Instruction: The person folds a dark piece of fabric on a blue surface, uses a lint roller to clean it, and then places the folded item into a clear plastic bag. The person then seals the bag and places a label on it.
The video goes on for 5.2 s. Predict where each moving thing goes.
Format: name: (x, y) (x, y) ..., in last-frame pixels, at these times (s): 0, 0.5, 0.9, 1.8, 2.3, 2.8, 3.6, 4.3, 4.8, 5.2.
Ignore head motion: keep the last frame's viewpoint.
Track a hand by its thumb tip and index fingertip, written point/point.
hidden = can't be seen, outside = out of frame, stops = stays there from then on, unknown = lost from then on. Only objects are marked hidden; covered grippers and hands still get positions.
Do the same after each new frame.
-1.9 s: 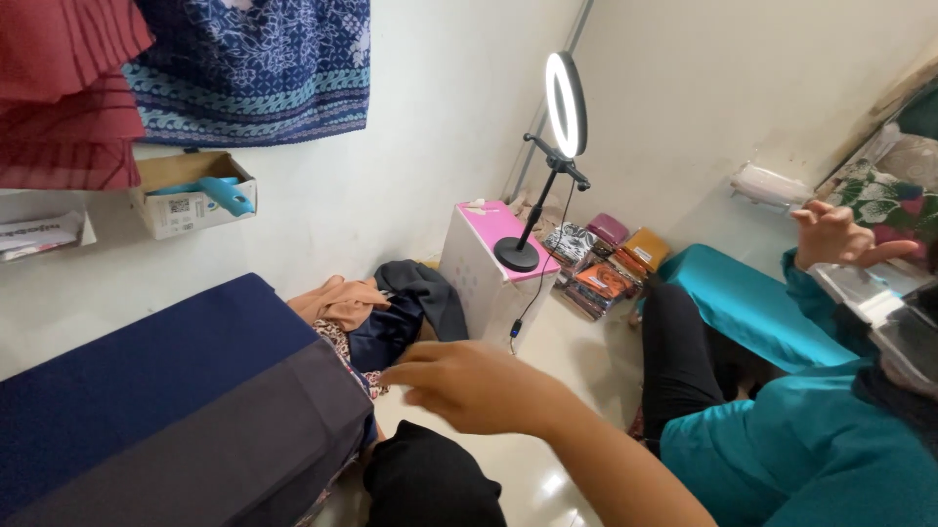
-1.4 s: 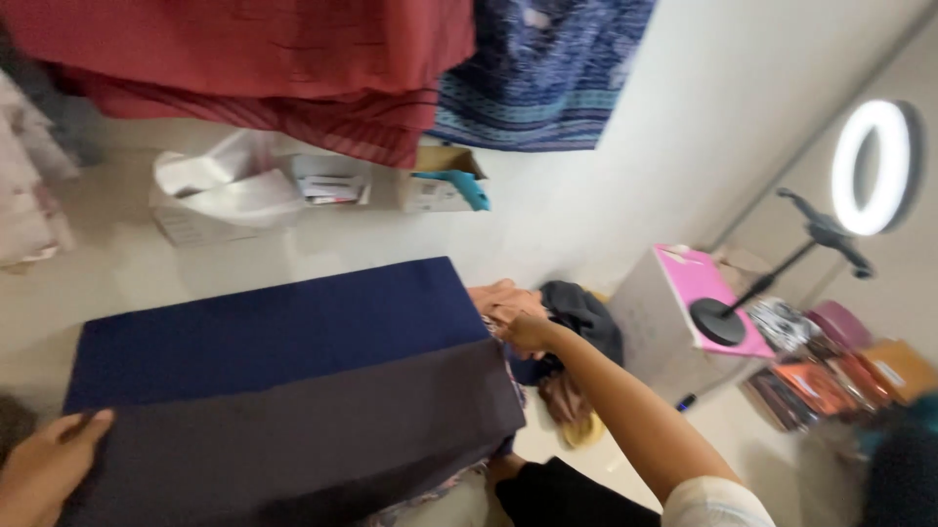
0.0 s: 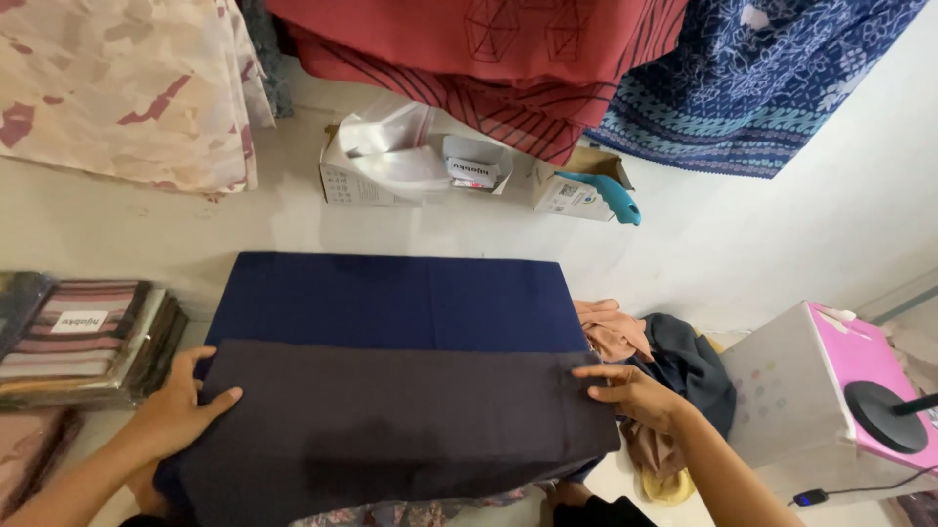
dark gray fabric with floral lining: (403, 422) (408, 439) (408, 429) outside (426, 371) (440, 348) (395, 353) stops
teal lint roller: (605, 192) (605, 192) (605, 192) (605, 192) (605, 192) (605, 192) (605, 192) (596, 189) (527, 317) (416, 322)
left hand: (232, 393)/(205, 352) (206, 432)/(224, 405) (227, 365)/(219, 344) (124, 447)/(118, 435) (198, 236)/(200, 229) (288, 264)/(280, 251) (315, 313)/(292, 278) (287, 331)/(259, 297) (287, 317)/(269, 271) (334, 328)/(326, 292)
right hand: (591, 392)/(574, 373) (602, 430)/(575, 397) (588, 366)/(588, 345) (674, 451)/(657, 439) (647, 264)/(646, 251) (600, 288)/(602, 268) (535, 312)/(550, 287) (609, 210)/(621, 190) (580, 319)/(557, 291) (463, 325)/(436, 307)

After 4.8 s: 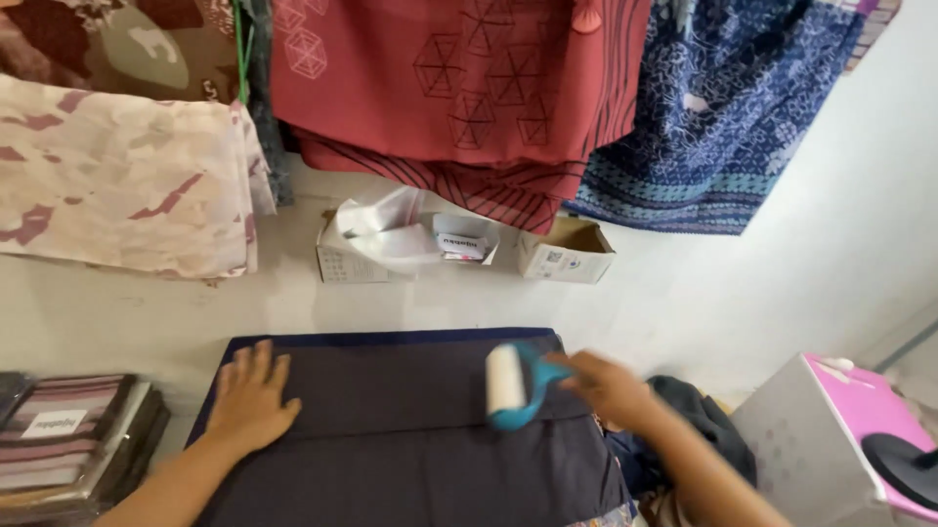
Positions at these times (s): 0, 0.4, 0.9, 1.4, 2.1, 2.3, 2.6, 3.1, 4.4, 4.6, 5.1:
teal lint roller: (525, 382) (423, 395) (526, 394) (512, 401) (534, 393) (536, 385) (538, 349) (562, 387) (319, 385) (400, 362) (305, 373)
left hand: (297, 402)/(280, 358) (342, 410)/(334, 375) (341, 415)/(335, 379) (336, 413)/(328, 378) (293, 411)/(279, 379) (294, 410)/(280, 379) (294, 411)/(281, 379) (293, 422)/(284, 385) (235, 451)/(224, 445) stops
right hand: (575, 382)/(551, 357) (467, 397)/(440, 381) (568, 400)/(546, 384) (540, 393)/(527, 384) (559, 377)/(559, 382) (566, 376)/(566, 384) (556, 364)/(557, 350) (588, 383)/(580, 372) (366, 376)/(324, 360) (432, 353)/(401, 339) (351, 367)/(319, 347)

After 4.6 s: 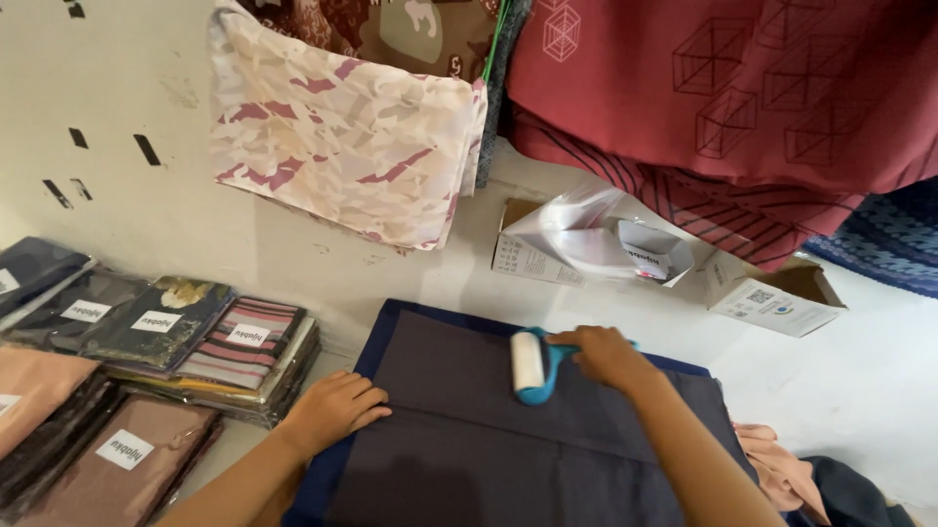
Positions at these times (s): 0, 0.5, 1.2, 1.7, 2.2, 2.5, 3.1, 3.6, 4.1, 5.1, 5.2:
dark gray fabric with floral lining: (535, 436) (535, 436) (535, 436) (535, 436) (535, 436) (535, 436) (535, 436) (535, 436) (535, 436) (538, 457) (538, 459)
teal lint roller: (542, 363) (446, 346) (617, 380) (540, 371) (736, 432) (802, 346) (823, 311) (834, 317) stops
left hand: (387, 408)/(378, 401) (384, 409)/(374, 405) (396, 403)/(374, 402) (448, 363)/(436, 328) (448, 369)/(435, 330) (442, 365)/(430, 334) (442, 368)/(441, 349) (432, 479)/(446, 447) outside (380, 516)/(435, 514) (371, 500)/(393, 508)
right hand: (579, 363)/(548, 339) (490, 353)/(464, 325) (663, 382)/(630, 359) (589, 382)/(563, 352) (796, 448)/(757, 413) (863, 389)/(842, 349) (889, 334)/(880, 310) (805, 514)/(797, 464) outside outside outside

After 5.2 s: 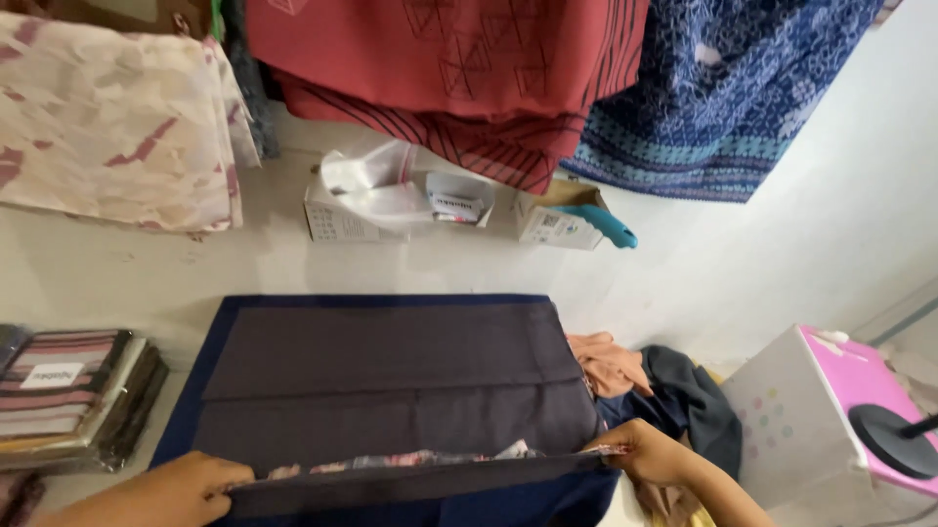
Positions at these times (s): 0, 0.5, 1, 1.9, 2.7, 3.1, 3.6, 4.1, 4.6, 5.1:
dark gray fabric with floral lining: (399, 407) (396, 346) (397, 357) (397, 354) (412, 335) (425, 382) (394, 389) (391, 420) stops
left hand: (217, 500)/(246, 500) (229, 305)/(235, 283) (256, 308)/(242, 298) (246, 320)/(235, 300) (186, 308)/(190, 277) (149, 326)/(166, 310) (142, 452)/(164, 445) (242, 443)/(257, 423) (364, 459)/(364, 406) (369, 466)/(367, 410)
right hand: (616, 462)/(587, 457) (573, 306)/(566, 297) (539, 300)/(546, 311) (538, 310)/(542, 306) (595, 307)/(592, 296) (651, 334)/(642, 320) (599, 406)/(606, 402) (522, 413)/(513, 399) (425, 465)/(416, 412) (515, 399)/(538, 358)

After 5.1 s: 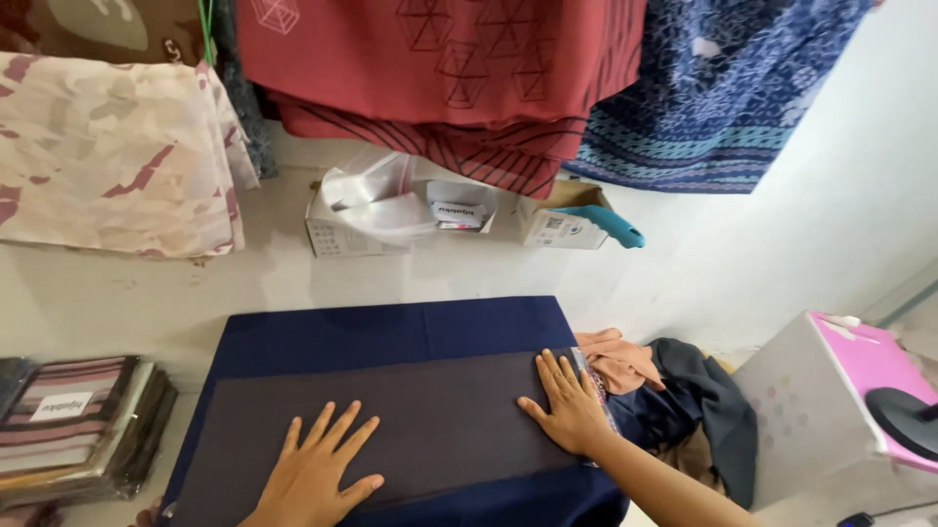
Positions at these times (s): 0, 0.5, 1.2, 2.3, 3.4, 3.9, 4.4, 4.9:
teal lint roller: (604, 221) (604, 221) (580, 203) (313, 467) (366, 401) (424, 410) (439, 418) (436, 416)
left hand: (378, 479)/(372, 421) (328, 495)/(307, 430) (325, 497)/(304, 429) (269, 453)/(266, 411) (264, 456)/(259, 413) stops
right hand: (523, 401)/(543, 357) (547, 396)/(569, 353) (589, 211)/(603, 194) (376, 457)/(360, 425) (409, 395)/(404, 370) (461, 412)/(462, 384) (480, 413)/(469, 393) (486, 423)/(467, 389)

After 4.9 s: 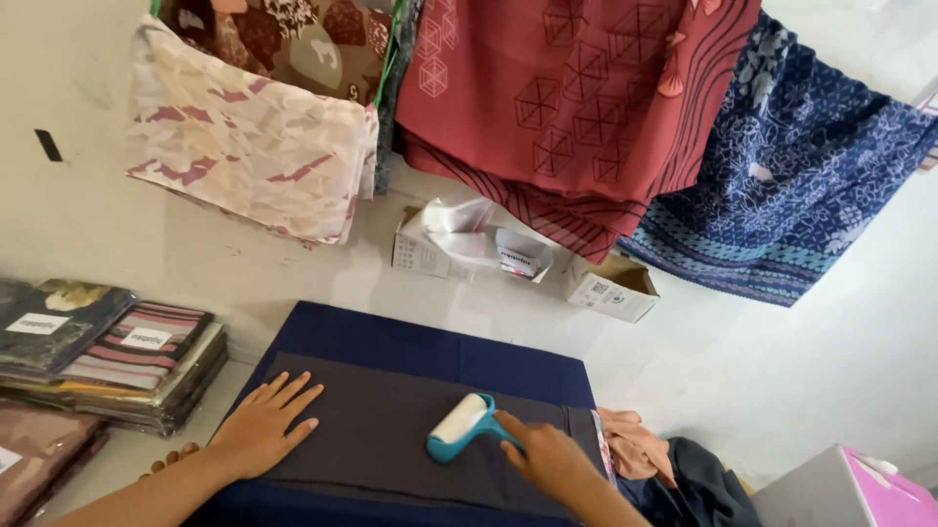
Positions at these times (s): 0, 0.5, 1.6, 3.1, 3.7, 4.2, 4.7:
teal lint roller: (467, 426) (514, 462) (557, 456) (600, 451) (581, 470) (583, 469) (608, 478)
right hand: (508, 447)/(498, 412) (553, 464)/(538, 445) (588, 456)/(590, 443) (636, 453)/(628, 435) (635, 483)/(603, 447) (638, 483)/(607, 446) (666, 490)/(634, 463)

